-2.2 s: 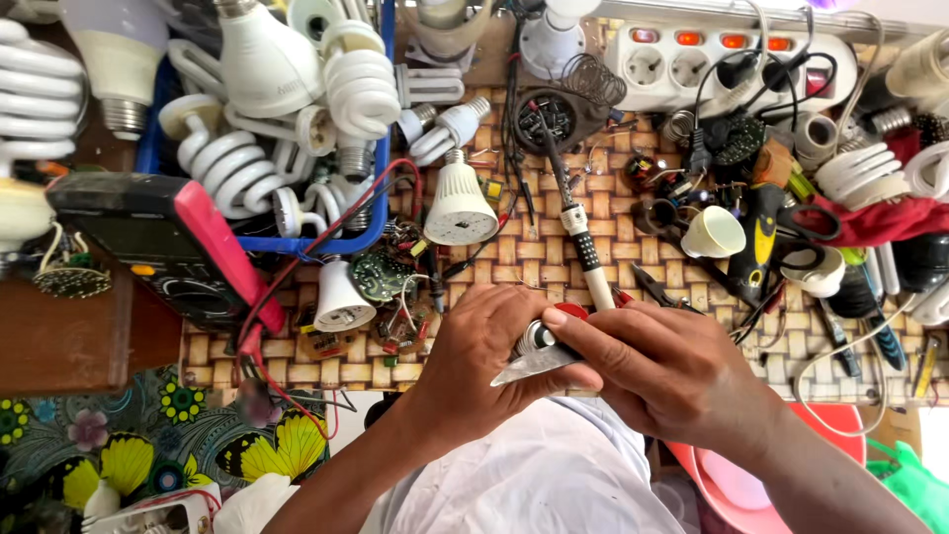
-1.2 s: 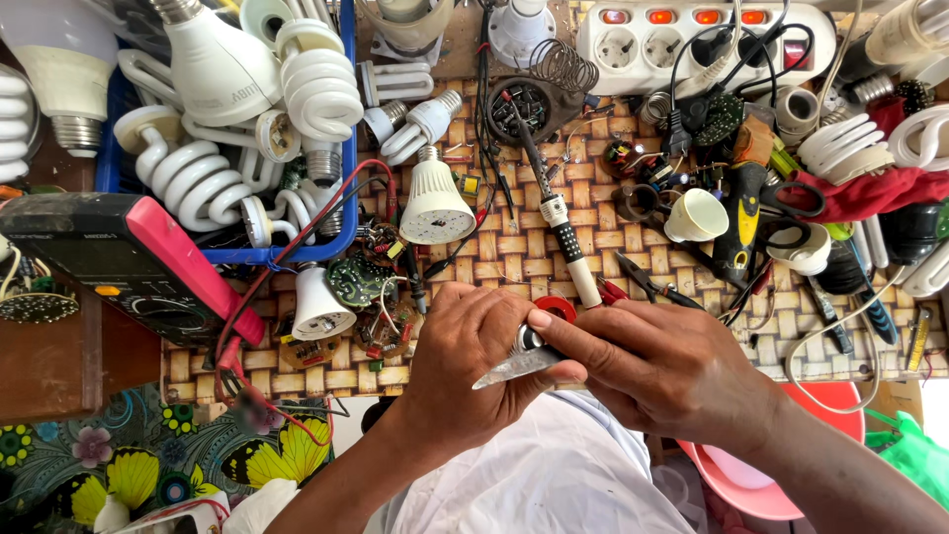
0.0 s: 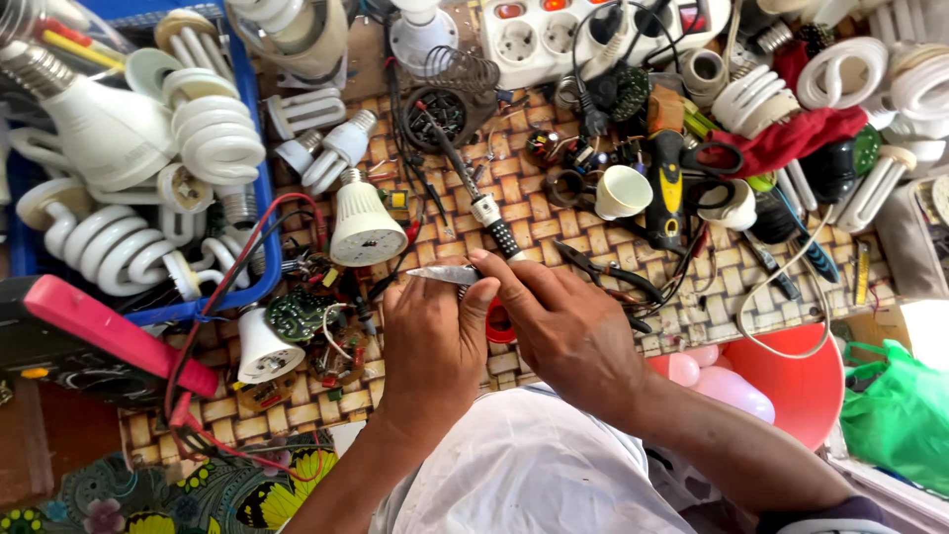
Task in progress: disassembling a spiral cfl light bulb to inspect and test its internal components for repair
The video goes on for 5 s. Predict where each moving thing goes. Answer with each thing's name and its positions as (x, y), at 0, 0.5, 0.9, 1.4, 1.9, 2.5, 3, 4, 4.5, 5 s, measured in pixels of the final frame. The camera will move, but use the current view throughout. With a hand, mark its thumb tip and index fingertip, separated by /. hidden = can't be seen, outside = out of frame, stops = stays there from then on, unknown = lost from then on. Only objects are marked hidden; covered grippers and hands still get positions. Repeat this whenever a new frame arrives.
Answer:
white spiral CFL bulb: (461, 289) (491, 271) (477, 313) (455, 309) (475, 305) (486, 302) (494, 260) (482, 271) (478, 260) (483, 263)
knife with wooden handle: (452, 274) (484, 252) (571, 229) (605, 217) (687, 146) (694, 213) stops
metal screw cap of the bulb: hidden hidden (464, 258) (436, 251) (464, 250) (469, 249) (484, 208) (478, 210) (492, 229) (506, 222)
dark metal ring-jaw tongs: (596, 206) (596, 206) (596, 206) (596, 206) (596, 206) (596, 206) (594, 196) (745, 86) (550, 228) (538, 234)
white plastic cup-shaped bulb housing: (623, 193) (623, 193) (623, 193) (623, 193) (623, 193) (699, 124) (712, 114) stops
left hand: (489, 286)/(474, 266) (520, 263)/(495, 290) (493, 279)/(491, 259) (449, 252)/(473, 247) (489, 279)/(494, 252) (509, 279)/(501, 244) (532, 250)/(505, 200) (495, 234)/(506, 229) (520, 254)/(481, 210) (534, 284)/(505, 233)
right hand: (507, 301)/(479, 256) (543, 289)/(509, 236) (602, 246)/(593, 217) (626, 247)/(629, 218) (688, 174)/(718, 137) (684, 162)/(707, 151) (594, 210)/(602, 203) (681, 132)/(728, 107) (574, 251)/(537, 229) (569, 254)/(528, 237)

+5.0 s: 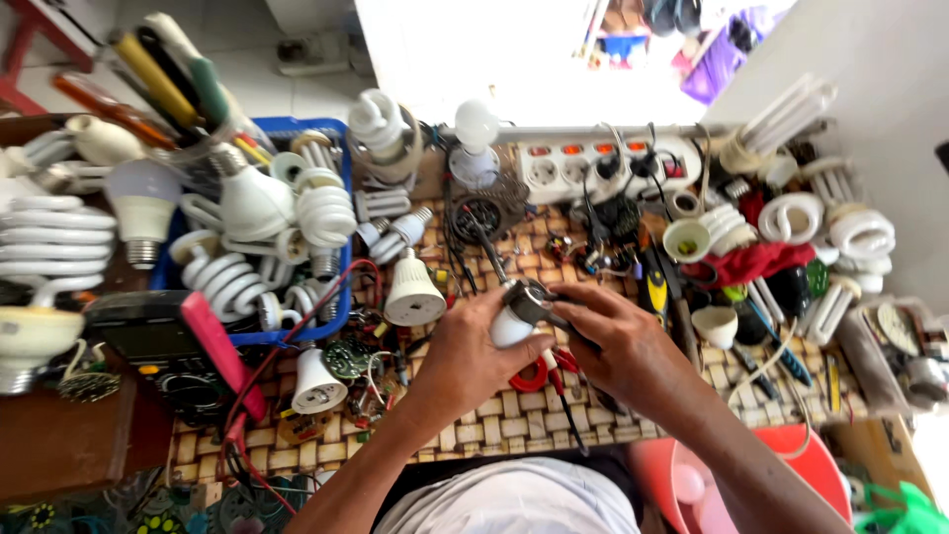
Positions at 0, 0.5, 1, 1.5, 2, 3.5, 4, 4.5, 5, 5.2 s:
white spiral CFL bulb: (510, 326) (506, 305) (516, 283) (497, 318) (495, 339) (514, 352) (513, 350) (514, 340) stops
metal screw cap of the bulb: (531, 297) (525, 279) (532, 260) (519, 295) (518, 307) (531, 330) (540, 341) (543, 329) (541, 326) (561, 313)
dark metal ring-jaw tongs: (555, 307) (552, 302) (560, 281) (541, 306) (539, 321) (598, 282) stops
left hand: (549, 347)/(529, 306) (530, 304)/(506, 284) (539, 284)/(502, 285) (528, 351)/(518, 343) (526, 345)/(508, 312) (534, 350)/(524, 318) (542, 377)/(543, 357) (554, 363)/(542, 326) (558, 356)/(542, 320) (556, 354)/(542, 328)
right hand: (577, 328)/(546, 311) (566, 324)/(558, 277) (571, 292)/(567, 259) (555, 300)/(542, 279) (554, 331)/(532, 291) (524, 343)/(534, 306) (541, 348)/(538, 310) (537, 341)/(538, 297) (534, 357)/(546, 289) (554, 328)/(554, 283)

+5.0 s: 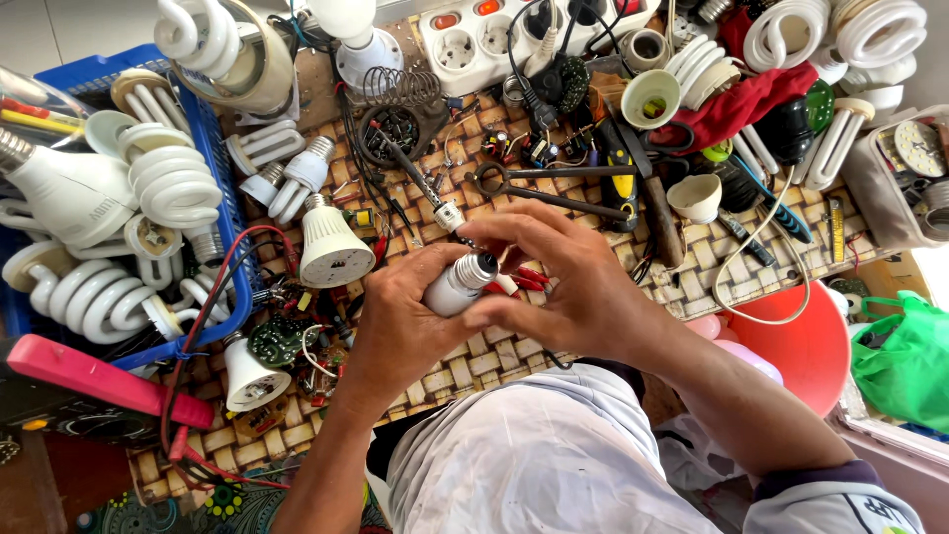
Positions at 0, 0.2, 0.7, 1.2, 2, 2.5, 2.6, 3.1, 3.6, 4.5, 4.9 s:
white spiral CFL bulb: (452, 291) (454, 293) (457, 310) (461, 325) (458, 306) (450, 301) stops
knife with wooden handle: (652, 190) (652, 190) (652, 190) (652, 190) (652, 190) (624, 148) (621, 145) (666, 127) (490, 278) (480, 279) (477, 282)
metal screw cap of the bulb: (476, 270) (494, 251) (511, 213) (489, 230) stops
left hand: (503, 301)/(479, 260) (501, 299)/(481, 270) (508, 336)/(490, 298) (480, 343)/(467, 285) (511, 335)/(470, 269) (489, 310)/(455, 269) (487, 308)/(454, 272) (474, 294)/(464, 251) (476, 290)/(464, 261) (480, 288)/(460, 261) (483, 290)/(460, 268)
right hand: (466, 319)/(463, 231) (486, 275)/(473, 220) (508, 228)/(500, 201) (488, 303)/(474, 277) (488, 304)/(493, 292) (628, 164)/(637, 151) (627, 172)/(634, 144) (681, 155)/(672, 116) (506, 296)/(478, 259) (499, 299)/(461, 255) (502, 305)/(462, 260)

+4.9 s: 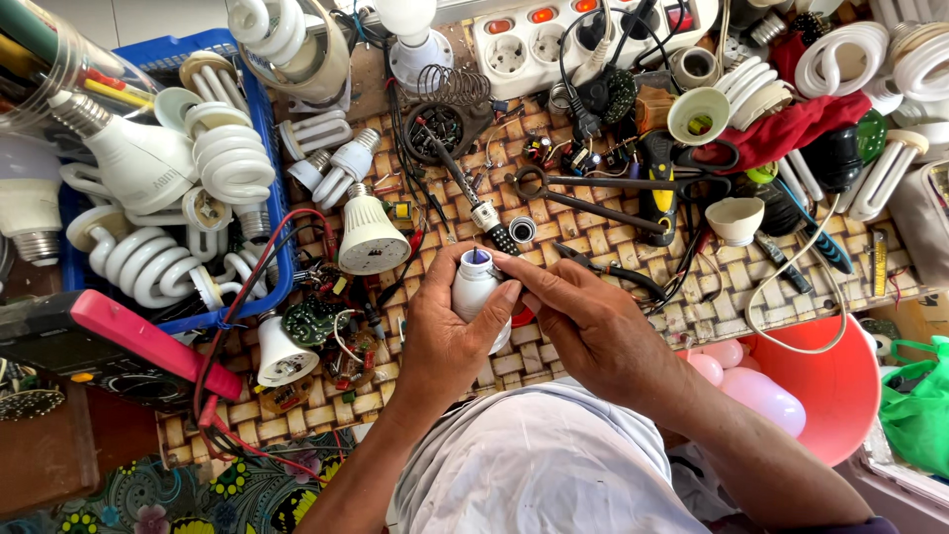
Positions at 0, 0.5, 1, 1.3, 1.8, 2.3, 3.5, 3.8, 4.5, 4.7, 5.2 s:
white spiral CFL bulb: (479, 295) (480, 294) (487, 297) (494, 302) (495, 296) (480, 305) (436, 271) (455, 272) (519, 256) (543, 254) (559, 252)
knife with wooden handle: (509, 279) (508, 280) (510, 277) (507, 275) (563, 315) (692, 148) (742, 183) (742, 183) (725, 172) (749, 181) (791, 146)
left hand: (515, 286)/(493, 264) (510, 288)/(482, 257) (511, 285)/(493, 258) (513, 285)/(504, 264) (533, 300)/(512, 262) (512, 322)/(495, 283) (437, 253)/(437, 229) (463, 261)/(457, 232) (540, 254)/(525, 220) (565, 250)/(551, 219) (585, 252)/(568, 218)
right hand: (533, 303)/(498, 255) (536, 304)/(499, 258) (536, 306)/(504, 257) (534, 301)/(501, 257) (552, 293)/(522, 256) (689, 171)/(692, 118) (610, 233)/(613, 216) (601, 241)/(604, 236) (734, 191)/(738, 185) (767, 200)/(777, 182) (803, 169)/(819, 143)

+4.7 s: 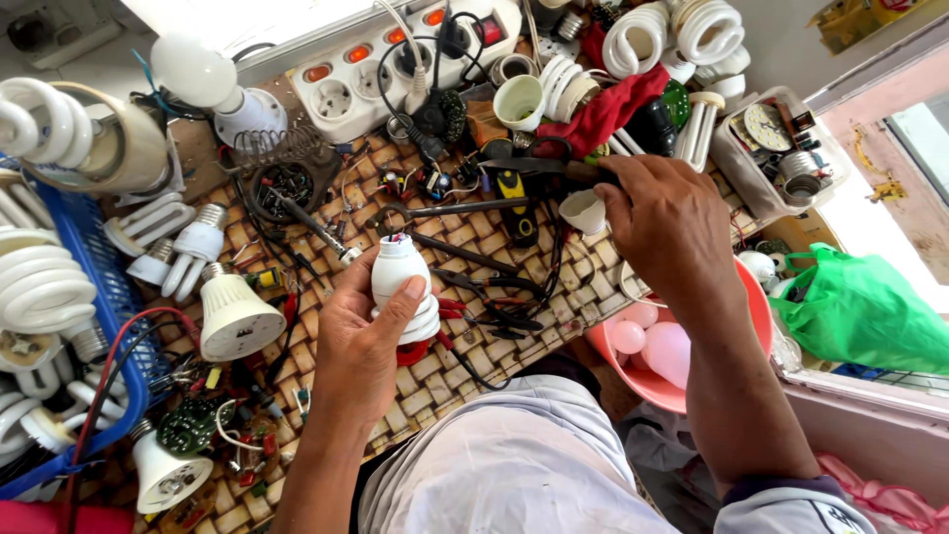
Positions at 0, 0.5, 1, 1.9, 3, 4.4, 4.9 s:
white spiral CFL bulb: (403, 289) (421, 282) (444, 283) (394, 282) (379, 293) (359, 303) (363, 300)
knife with wooden handle: (575, 171) (601, 130) (598, 134) (598, 134) (462, 285) (389, 324) (381, 329)
left hand: (419, 282)/(406, 251) (441, 277)/(425, 245) (469, 287)/(441, 247) (375, 270)/(391, 241) (390, 306)/(370, 257) (395, 340)/(381, 300) (400, 338)/(384, 288)
right hand: (598, 183)/(603, 164) (622, 147)/(627, 121) (619, 207)/(627, 172) (629, 207)/(635, 166) (444, 335)/(439, 277) (406, 323)/(388, 309) (399, 335)/(386, 317)

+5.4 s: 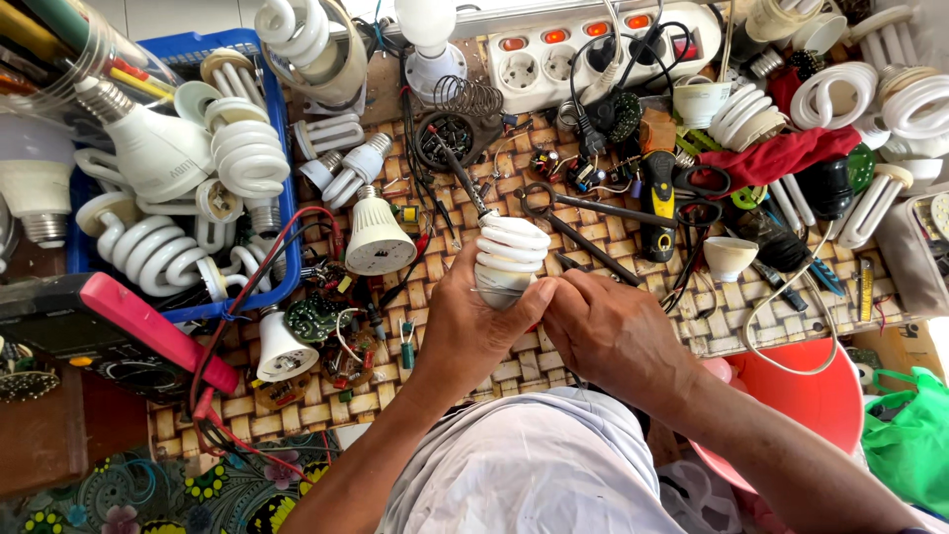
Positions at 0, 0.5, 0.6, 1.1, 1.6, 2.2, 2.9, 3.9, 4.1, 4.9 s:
knife with wooden handle: (519, 294) (519, 285) (518, 284) (543, 287) (526, 282) (522, 287) (513, 293) (535, 298) (534, 300) (522, 308)
left hand: (560, 290)/(517, 249) (556, 279)/(513, 242) (553, 278)/(511, 243) (536, 299)/(526, 220) (548, 305)/(515, 227) (552, 308)/(506, 221) (542, 285)/(489, 225) (542, 307)/(523, 236) (545, 308)/(518, 238) (540, 290)/(492, 242)

